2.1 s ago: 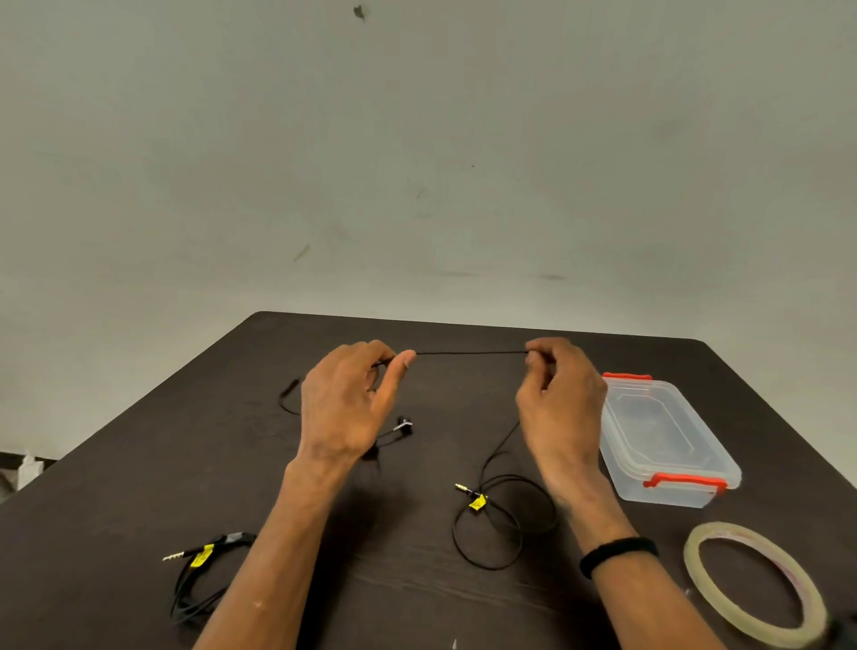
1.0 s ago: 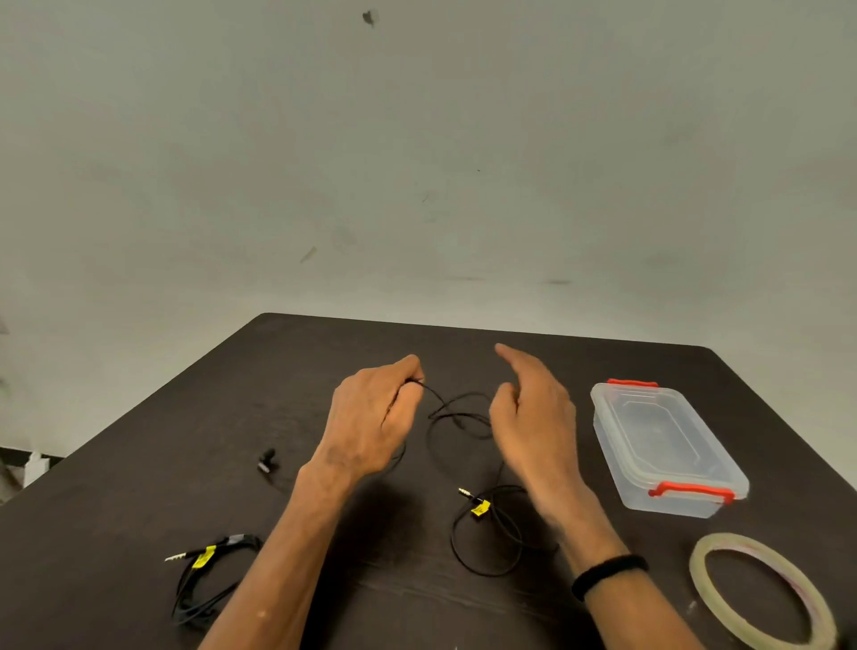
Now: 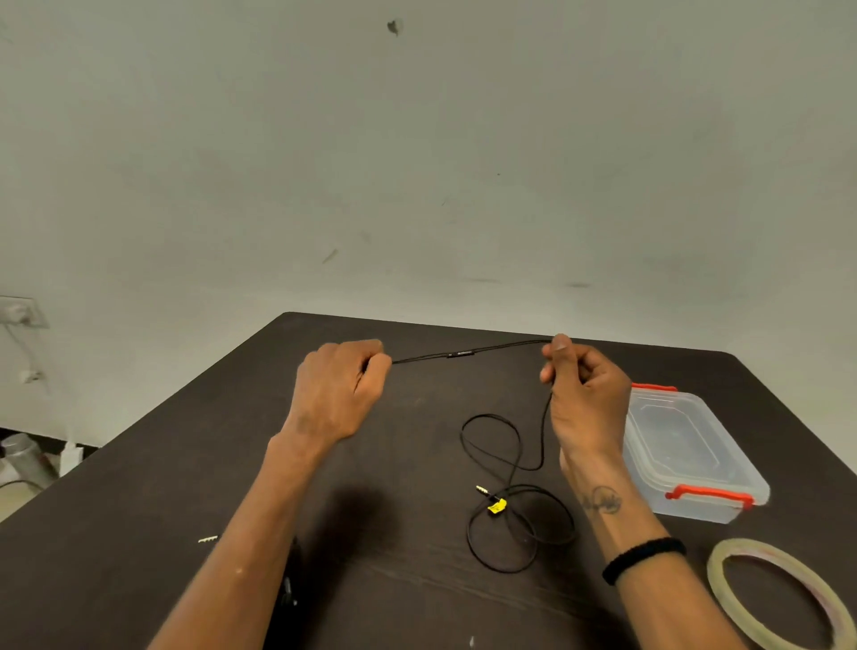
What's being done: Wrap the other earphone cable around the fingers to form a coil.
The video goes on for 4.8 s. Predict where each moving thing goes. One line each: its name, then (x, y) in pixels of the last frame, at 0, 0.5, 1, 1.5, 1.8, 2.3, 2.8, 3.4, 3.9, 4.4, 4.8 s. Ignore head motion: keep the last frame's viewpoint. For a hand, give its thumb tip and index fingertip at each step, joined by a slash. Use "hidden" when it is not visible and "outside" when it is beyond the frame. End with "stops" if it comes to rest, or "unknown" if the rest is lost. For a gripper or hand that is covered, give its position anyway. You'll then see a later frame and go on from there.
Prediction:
black wired earphones with yellow tag: (506, 462) (494, 471) (463, 485) (475, 487) (462, 503) (495, 503) (505, 491) (557, 405) (552, 417) (492, 417) (488, 412)
left hand: (374, 357)/(354, 381) (322, 374)/(316, 388) (432, 434)/(412, 456) (454, 520)/(455, 527) (417, 516)/(418, 498) (493, 449)/(516, 431) (521, 407)/(534, 402) (539, 423)/(529, 441) (541, 428)/(513, 449) (500, 422)/(484, 432) (486, 407)/(461, 407)
right hand: (567, 336)/(545, 353) (471, 383)/(472, 405) (461, 406)/(463, 401) (525, 536)/(534, 525) (541, 514)/(542, 510) (463, 509)/(440, 526) (550, 375)/(543, 424) (582, 353)/(570, 337) (582, 352)/(567, 378) (515, 386)/(508, 427) (507, 378)/(523, 441)

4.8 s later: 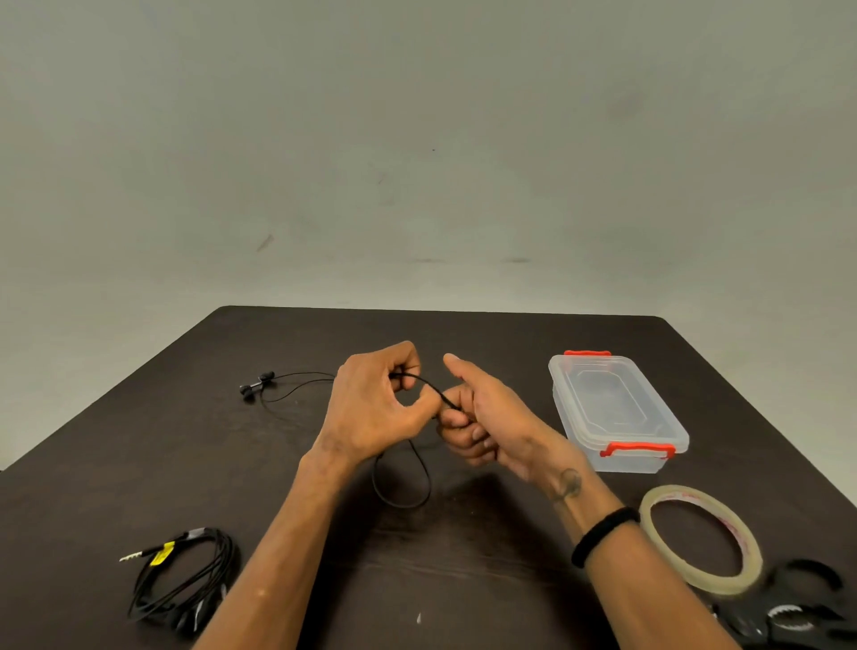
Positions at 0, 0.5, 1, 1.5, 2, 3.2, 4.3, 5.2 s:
black wired earphones with yellow tag: (431, 391) (469, 416) (501, 370) (458, 401) (439, 403) (496, 368) (429, 428) (482, 367)
left hand: (428, 386)/(402, 389) (475, 415)/(456, 412) (475, 391)/(443, 421) (443, 351)/(420, 395) (418, 336)/(401, 384) (474, 372)/(449, 416) (409, 331)/(391, 389) (452, 378)/(432, 425)
right hand: (447, 355)/(465, 417) (503, 313)/(490, 355) (543, 307)/(506, 332) (479, 322)/(433, 386) (454, 335)/(446, 418) (546, 304)/(484, 344) (446, 340)/(424, 428) (577, 306)/(473, 309)

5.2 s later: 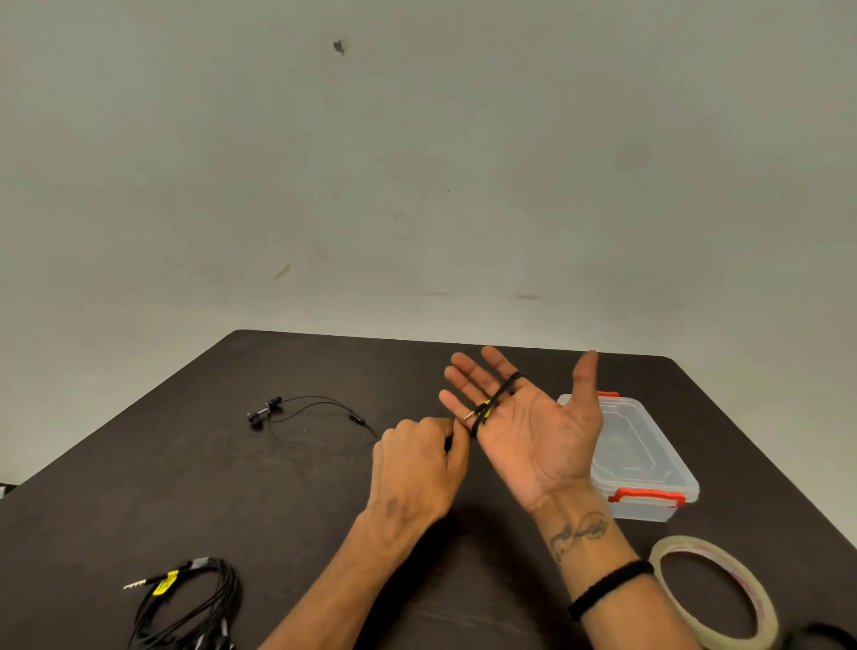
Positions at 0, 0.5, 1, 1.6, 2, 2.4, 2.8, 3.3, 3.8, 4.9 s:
black wired earphones with yellow tag: (490, 405) (487, 416) (445, 445) (430, 505) (429, 487) (464, 423) (499, 391) (494, 404) (417, 470) (471, 423)
left hand: (460, 415)/(440, 461) (463, 414)/(438, 456) (437, 390)/(418, 441) (410, 371)/(399, 430) (399, 364)/(415, 428) (436, 439)/(450, 452) (476, 413)/(446, 461) (469, 398)/(440, 451) (406, 355)/(377, 422) (463, 389)/(478, 405)
right hand: (585, 350)/(483, 347) (544, 353)/(469, 372) (468, 374)/(405, 442) (445, 393)/(371, 500) (472, 369)/(378, 492) (544, 341)/(426, 383) (613, 343)/(490, 338) (577, 351)/(472, 365) (441, 384)/(373, 479) (480, 377)/(521, 425)

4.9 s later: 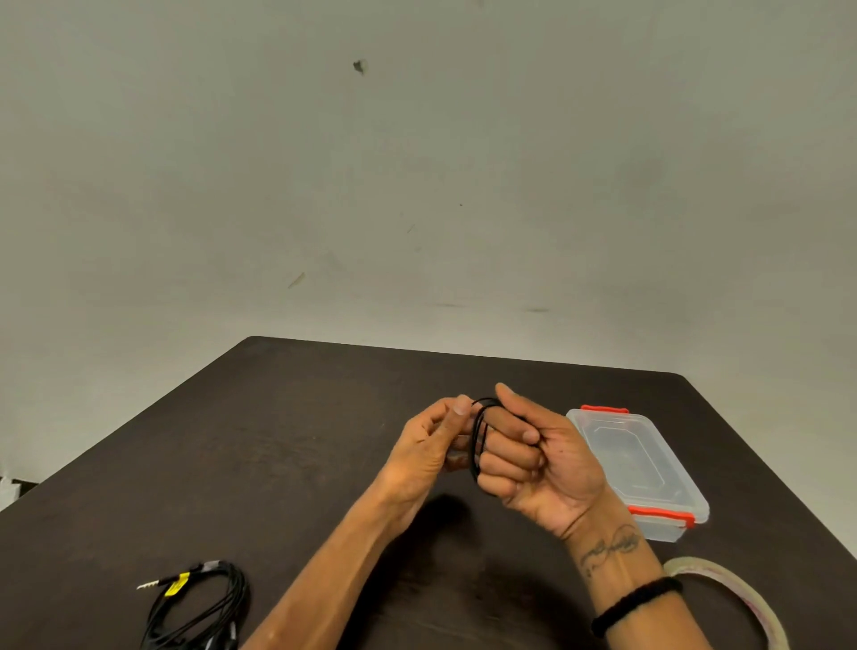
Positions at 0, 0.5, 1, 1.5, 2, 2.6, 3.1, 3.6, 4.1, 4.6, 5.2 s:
black wired earphones with yellow tag: (479, 436) (488, 444) (487, 449) (491, 439) (480, 439) (448, 429) (459, 425) (468, 429) (456, 430) (468, 426) (473, 420)
left hand: (472, 402)/(487, 418) (481, 422)/(493, 411) (475, 418)/(500, 441) (475, 414)/(489, 435) (455, 415)/(459, 433) (433, 394)/(423, 418) (448, 428)/(454, 415) (434, 417)/(445, 417) (434, 411)/(443, 409) (461, 422)/(475, 417) (472, 423)/(471, 429)
right hand: (489, 390)/(529, 439) (500, 390)/(537, 437) (497, 396)/(535, 441) (505, 385)/(509, 436) (480, 402)/(467, 424) (465, 425)/(467, 408) (481, 414)/(484, 397) (488, 416)/(490, 402) (476, 431)/(466, 425) (486, 419)/(485, 413) (501, 407)/(504, 394)

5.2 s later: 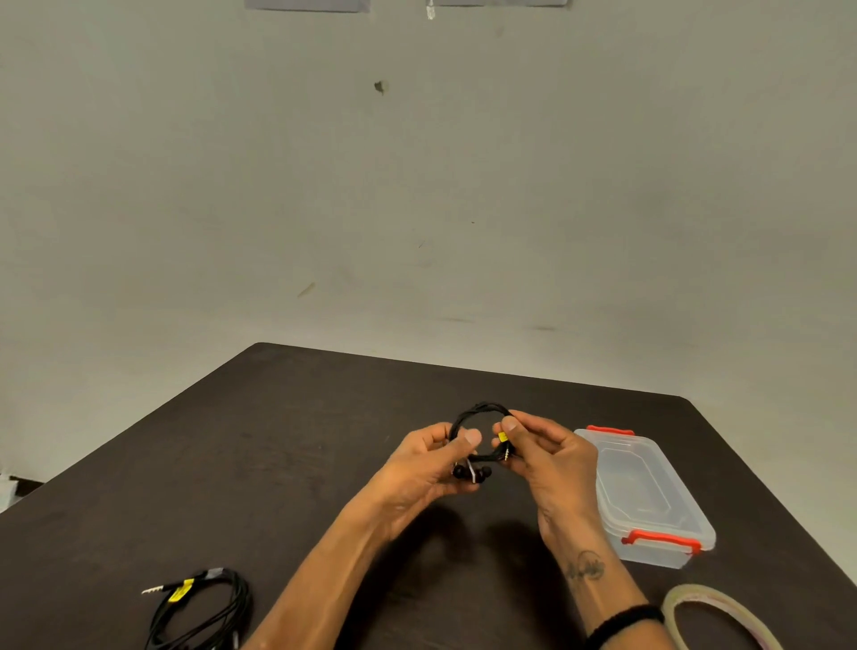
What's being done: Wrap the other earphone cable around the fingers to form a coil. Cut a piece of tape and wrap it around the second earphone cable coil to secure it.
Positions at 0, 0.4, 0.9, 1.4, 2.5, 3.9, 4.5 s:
black wired earphones with yellow tag: (481, 437) (478, 438) (431, 544) (419, 608) stops
roll of clear tape: (723, 630) (723, 630) (723, 630) (723, 630) (723, 630) outside outside
left hand: (480, 440)/(479, 446) (459, 444)/(454, 420) (396, 530)/(409, 516) (397, 531)/(424, 520) outside/(676, 646) outside outside
right hand: (508, 425)/(511, 412) (503, 429)/(513, 417) (466, 536)/(473, 546) (552, 627)/(558, 644) outside outside outside

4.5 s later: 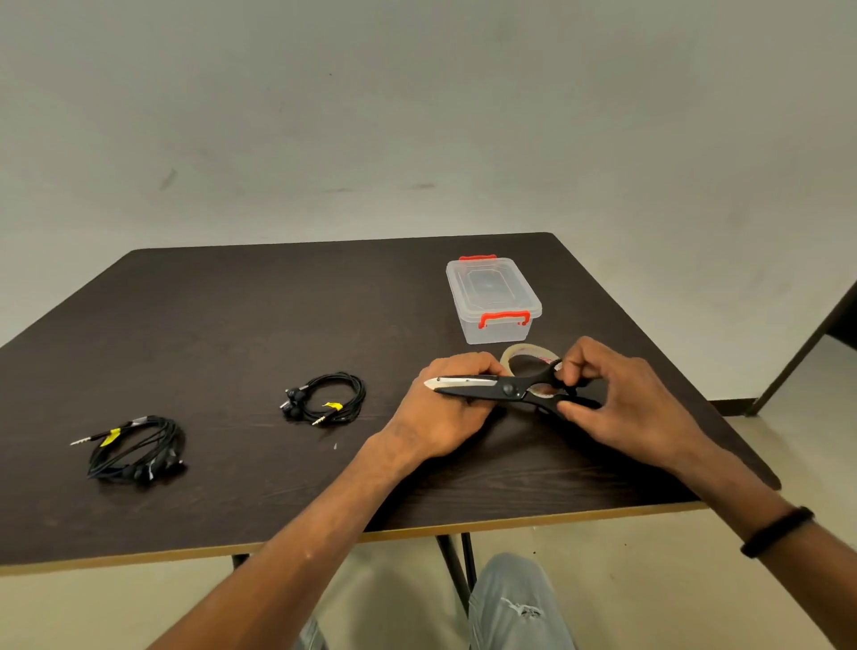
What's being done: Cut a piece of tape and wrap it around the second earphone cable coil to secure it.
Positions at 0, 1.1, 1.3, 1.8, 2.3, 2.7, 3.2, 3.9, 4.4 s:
black-handled scissors: (525, 389) (572, 388) (560, 382) (570, 403) (594, 438) (627, 442) (621, 432) stops
roll of clear tape: (532, 370) (575, 387) (575, 387) (559, 380) stops
small piece of clear tape: hidden hidden hidden hidden (542, 347) (547, 313) (497, 332) (372, 380) (331, 348)
left hand: (500, 396)/(508, 385) (465, 376)/(467, 377) (467, 379)/(469, 379) (458, 381)/(461, 383) (542, 347)/(541, 387) (546, 309)/(545, 361) (493, 326)/(503, 334) (366, 388)/(371, 372) (316, 353)/(320, 352)
right hand: (559, 412)/(570, 388) (624, 424)/(619, 385) (607, 416)/(604, 376) (618, 422)/(603, 395) (645, 453)/(611, 420) (675, 454)/(659, 428) (616, 402)/(612, 384) (383, 384)/(383, 354) (340, 349)/(346, 354)

